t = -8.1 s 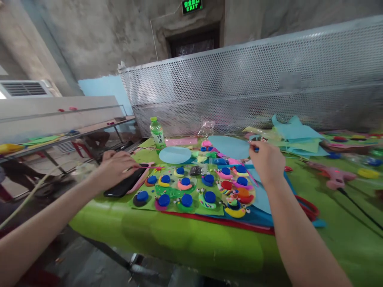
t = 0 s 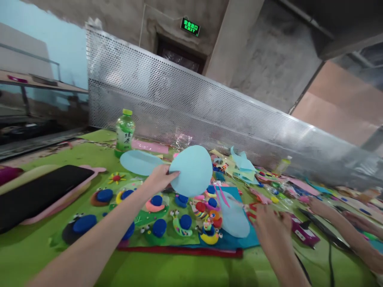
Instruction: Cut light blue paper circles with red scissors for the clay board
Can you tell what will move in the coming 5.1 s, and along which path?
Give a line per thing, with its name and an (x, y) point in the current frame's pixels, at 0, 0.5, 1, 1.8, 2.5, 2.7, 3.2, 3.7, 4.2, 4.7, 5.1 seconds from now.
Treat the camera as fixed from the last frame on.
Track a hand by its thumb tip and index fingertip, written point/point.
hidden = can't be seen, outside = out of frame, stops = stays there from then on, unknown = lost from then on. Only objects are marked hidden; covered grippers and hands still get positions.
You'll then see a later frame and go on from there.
red-handled scissors: (254, 210) (215, 170) (222, 175) (234, 171) (232, 172) (231, 170) (223, 172) (222, 179) stops
light blue paper circle: (191, 171) (187, 176) (197, 172) (211, 159) (206, 162) (203, 163) (189, 171) (189, 164) stops
light blue paper circle: (141, 163) (141, 163) (144, 163) (152, 144) (163, 152) (164, 157) (171, 183) stops
left hand: (182, 173)/(175, 178) (177, 167)/(167, 174) (144, 152)/(129, 163) (133, 139)/(132, 139) (142, 145)/(142, 143) unknown
right hand: (258, 218)/(254, 215) (207, 167)/(213, 166) (216, 176)/(221, 172) (225, 169)/(234, 170) (221, 171)/(231, 170) (220, 172)/(227, 170) (215, 174)/(219, 174) (217, 173)/(214, 181) (218, 173)/(216, 182) stops

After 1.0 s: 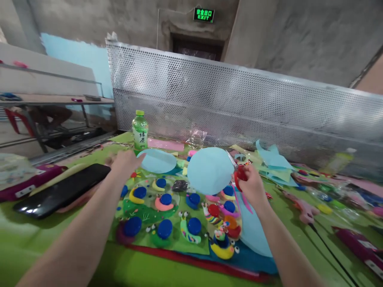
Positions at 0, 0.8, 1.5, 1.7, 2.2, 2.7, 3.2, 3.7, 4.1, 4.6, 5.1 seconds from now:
red-handled scissors: (240, 175) (256, 171) (252, 172) (250, 169) (238, 172) (236, 181) stops
light blue paper circle: (210, 171) (226, 155) (220, 160) (216, 161) (198, 170) (198, 162) (199, 167) (199, 167) (198, 165) (197, 169) (196, 169)
light blue paper circle: (157, 161) (164, 142) (173, 149) (172, 156) (170, 184) stops
left hand: (152, 151)/(140, 162) (143, 139)/(142, 138) (152, 144)/(152, 142) unknown
right hand: (233, 176)/(239, 171) (244, 167)/(257, 169) (238, 170)/(252, 169) (235, 171)/(247, 169) (228, 174)/(235, 174) (230, 173)/(228, 182) (230, 174)/(230, 184) (230, 175)/(231, 183) (230, 174)/(233, 182) (231, 175)/(233, 185) (229, 175)/(231, 182)

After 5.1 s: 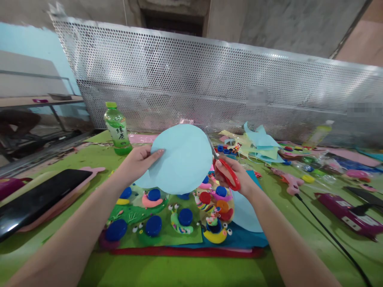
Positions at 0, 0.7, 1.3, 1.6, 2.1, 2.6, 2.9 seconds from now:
light blue paper circle: (181, 159) (179, 160) (177, 160) (179, 164) (177, 165) (178, 169) (179, 168)

